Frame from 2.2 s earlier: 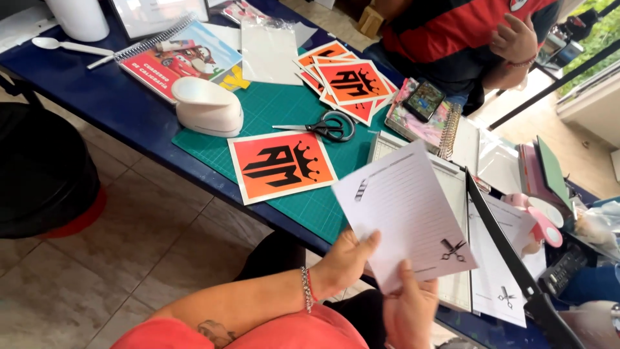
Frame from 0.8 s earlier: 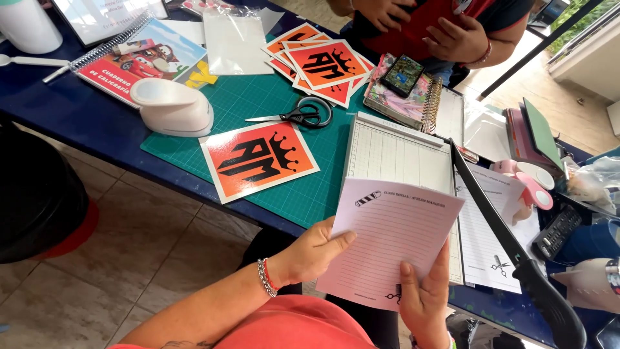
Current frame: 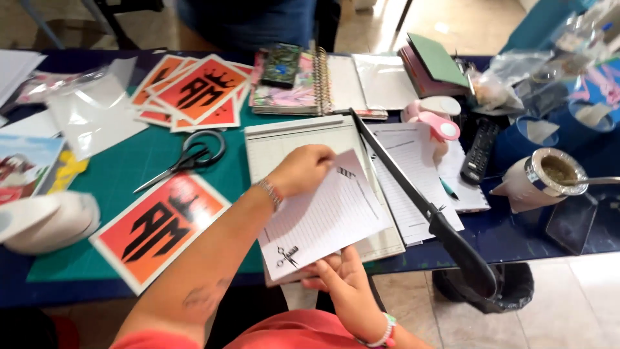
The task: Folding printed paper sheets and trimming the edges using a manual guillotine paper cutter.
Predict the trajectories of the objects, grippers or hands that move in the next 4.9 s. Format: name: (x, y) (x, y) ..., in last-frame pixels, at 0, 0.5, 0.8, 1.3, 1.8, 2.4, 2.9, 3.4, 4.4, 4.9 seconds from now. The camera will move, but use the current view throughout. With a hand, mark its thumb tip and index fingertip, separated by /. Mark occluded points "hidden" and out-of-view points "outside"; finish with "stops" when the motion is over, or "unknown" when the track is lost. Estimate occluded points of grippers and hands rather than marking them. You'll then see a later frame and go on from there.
stack of lined half sheets: (325, 218) (326, 217) (326, 220) (326, 217) (326, 216) (324, 216) (322, 215) (321, 215) (325, 201) (320, 202)
black paper cutter blade arm: (424, 208) (424, 208) (424, 208) (405, 205) (403, 209) (401, 209) (398, 209) (393, 211) (402, 213) (404, 215)
left hand: (331, 163)/(336, 166) (351, 173)/(363, 167) (358, 174)/(365, 169) (369, 186)/(362, 167) (368, 185)/(362, 164) (368, 184)/(362, 165) (374, 193)/(361, 166) (372, 194)/(360, 167) (355, 165)/(363, 145) (325, 160)/(329, 133)
right hand: (319, 263)/(322, 241) (399, 282)/(376, 270) (472, 339)/(454, 305) (447, 272)/(431, 242) (430, 267)/(427, 244) (426, 264)/(423, 243) (420, 261)/(424, 242) (412, 265)/(418, 244) (428, 258)/(434, 233) (367, 277)/(439, 228)

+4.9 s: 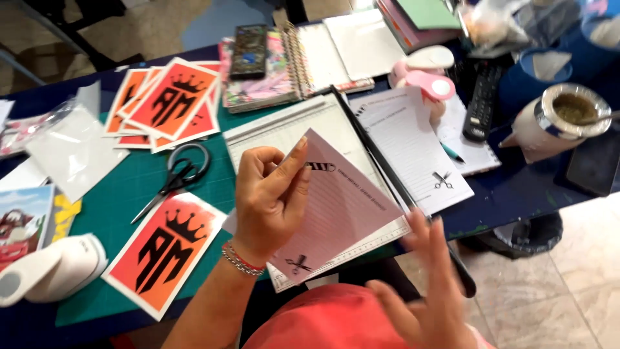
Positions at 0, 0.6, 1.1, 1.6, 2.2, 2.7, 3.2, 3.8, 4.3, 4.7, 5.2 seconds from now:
stack of lined half sheets: (315, 207) (300, 207) (301, 204) (264, 253) (209, 260) (218, 204) stops
orange AM crown logo card: (167, 254) (167, 254) (167, 254) (162, 246) (167, 238) (170, 227) stops
stack of lined half sheets: (412, 150) (412, 150) (412, 150) (412, 150) (412, 150) (412, 150) (421, 155) (425, 160) (491, 141) (480, 144) (490, 149)
left hand: (305, 168)/(302, 140) (245, 222)/(247, 203) (247, 243)/(250, 225) (175, 270)/(170, 276) (191, 277)/(176, 259) (262, 220)/(252, 190) (400, 122)/(392, 90) (391, 123)/(395, 112) (437, 131)/(436, 118) (445, 132)/(438, 109) (444, 131)/(439, 117)
right hand: (374, 283)/(441, 223) (315, 218)/(316, 209) (306, 237)/(314, 214) (261, 265)/(266, 241) (209, 259)/(197, 241) (473, 200)/(496, 174) (449, 195)/(467, 175) (440, 201)/(439, 187) (525, 159)/(555, 143) (511, 164)/(554, 148) (507, 167)/(532, 157)

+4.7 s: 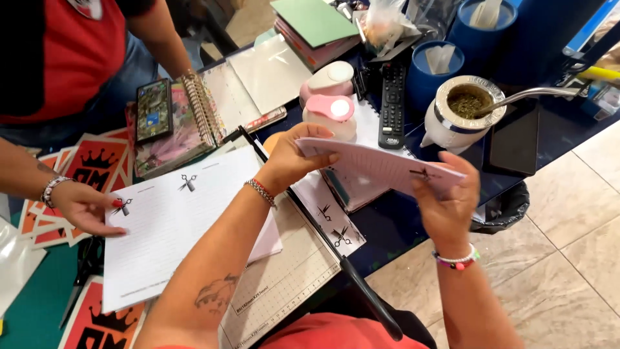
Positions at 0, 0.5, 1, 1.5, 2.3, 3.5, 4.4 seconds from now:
stack of lined half sheets: (380, 165) (392, 167) (384, 154) (365, 151) (284, 112) (368, 197) (368, 184)
stack of full-size printed sheets: (184, 225) (184, 225) (184, 225) (184, 225) (184, 225) (184, 225) (179, 210)
left hand: (341, 162)/(332, 137) (342, 159)/(336, 145) (342, 152)/(337, 147) (321, 161)/(323, 159) (256, 145)/(261, 136) (284, 159)/(280, 127) (139, 259)/(161, 229)
right hand: (415, 178)/(451, 153) (414, 181)/(434, 166) (415, 184)/(419, 171) (430, 206)/(425, 199) (380, 183)/(402, 151) (400, 225)/(402, 226) (391, 221)/(410, 192)

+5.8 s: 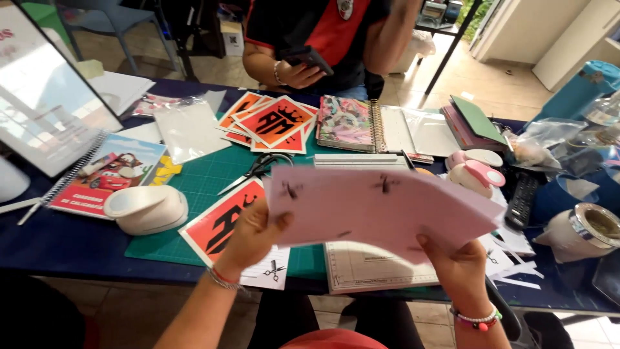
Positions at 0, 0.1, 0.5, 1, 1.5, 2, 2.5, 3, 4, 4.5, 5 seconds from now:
stack of full-size printed sheets: (378, 208) (370, 220) (368, 218) (354, 237) (348, 241) (344, 244) (342, 240) (346, 245) (351, 241) stops
left hand: (290, 218)/(295, 211) (297, 231)/(303, 218) (305, 234)/(307, 222) (298, 245)/(304, 229) (299, 250)/(306, 238) (274, 234)/(291, 230) (266, 231)/(306, 228) (267, 234)/(306, 236) (275, 238)/(299, 232) (277, 239)/(306, 240) (286, 248)/(303, 248)
right hand: (423, 240)/(433, 241) (420, 241)/(434, 228) (421, 234)/(437, 224) (409, 243)/(442, 211) (341, 307)/(320, 296) (351, 293)/(340, 288) (338, 296)/(330, 295) (361, 276)/(372, 271) (355, 275)/(362, 269) (332, 290)/(334, 293) (343, 276)/(345, 274)

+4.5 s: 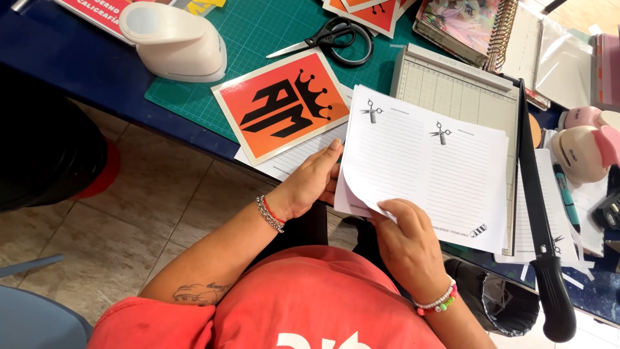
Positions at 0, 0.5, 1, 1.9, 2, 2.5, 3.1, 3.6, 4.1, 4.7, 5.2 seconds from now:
stack of full-size printed sheets: (424, 170) (423, 170) (429, 173) (429, 176) (430, 175) (433, 182) (597, 179) (451, 144) (481, 170) (476, 170) (480, 183)
left hand: (338, 140)/(368, 153) (341, 154)/(360, 161) (349, 160)/(364, 162) (357, 180)/(359, 166) (355, 170)/(359, 168) (343, 141)/(373, 125) (433, 233)/(440, 192) (368, 126)/(377, 108) (391, 148)/(395, 131) (378, 163)/(379, 154) (375, 164)/(378, 155)
right hand: (380, 219)/(380, 223) (397, 208)/(399, 207) (384, 215)/(373, 204) (385, 216)/(382, 202) (367, 222)/(373, 206) (424, 234)/(411, 197) outside (544, 168)/(567, 160) (551, 199)/(588, 195) (520, 206)/(541, 196) (515, 213)/(542, 199)

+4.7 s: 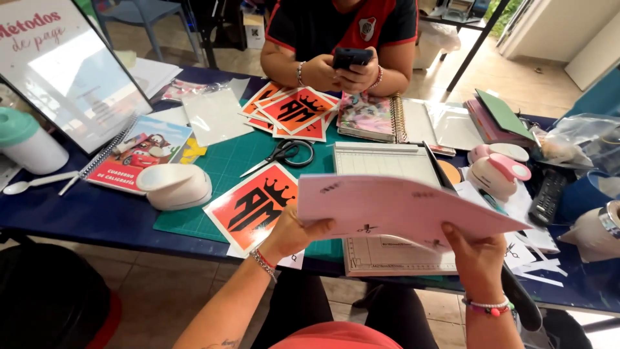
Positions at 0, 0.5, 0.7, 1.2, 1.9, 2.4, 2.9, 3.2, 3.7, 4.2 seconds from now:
stack of full-size printed sheets: (402, 208) (408, 217) (406, 213) (414, 211) (416, 176) (421, 183) (428, 189) (434, 194) (422, 220) (397, 245)
single lined half sheet: hidden hidden hidden hidden hidden hidden (286, 232) (288, 230) (284, 202) (333, 230)
left hand: (333, 224)/(332, 219) (327, 224)/(331, 219) (327, 227)/(329, 220) (330, 225)/(324, 235) (296, 284)/(298, 240) (285, 254)/(277, 261) (279, 243)/(281, 240) (275, 235)/(281, 236) (245, 207)/(252, 205) (362, 287)/(364, 274)
right hand: (446, 225)/(458, 214) (448, 232)/(461, 215) (436, 232)/(451, 217) (437, 230)/(454, 214) (456, 228)/(472, 213) (460, 235)/(479, 225) (477, 239)/(505, 245) (479, 244)/(510, 257) (472, 264)/(482, 250) (449, 288)/(458, 280)

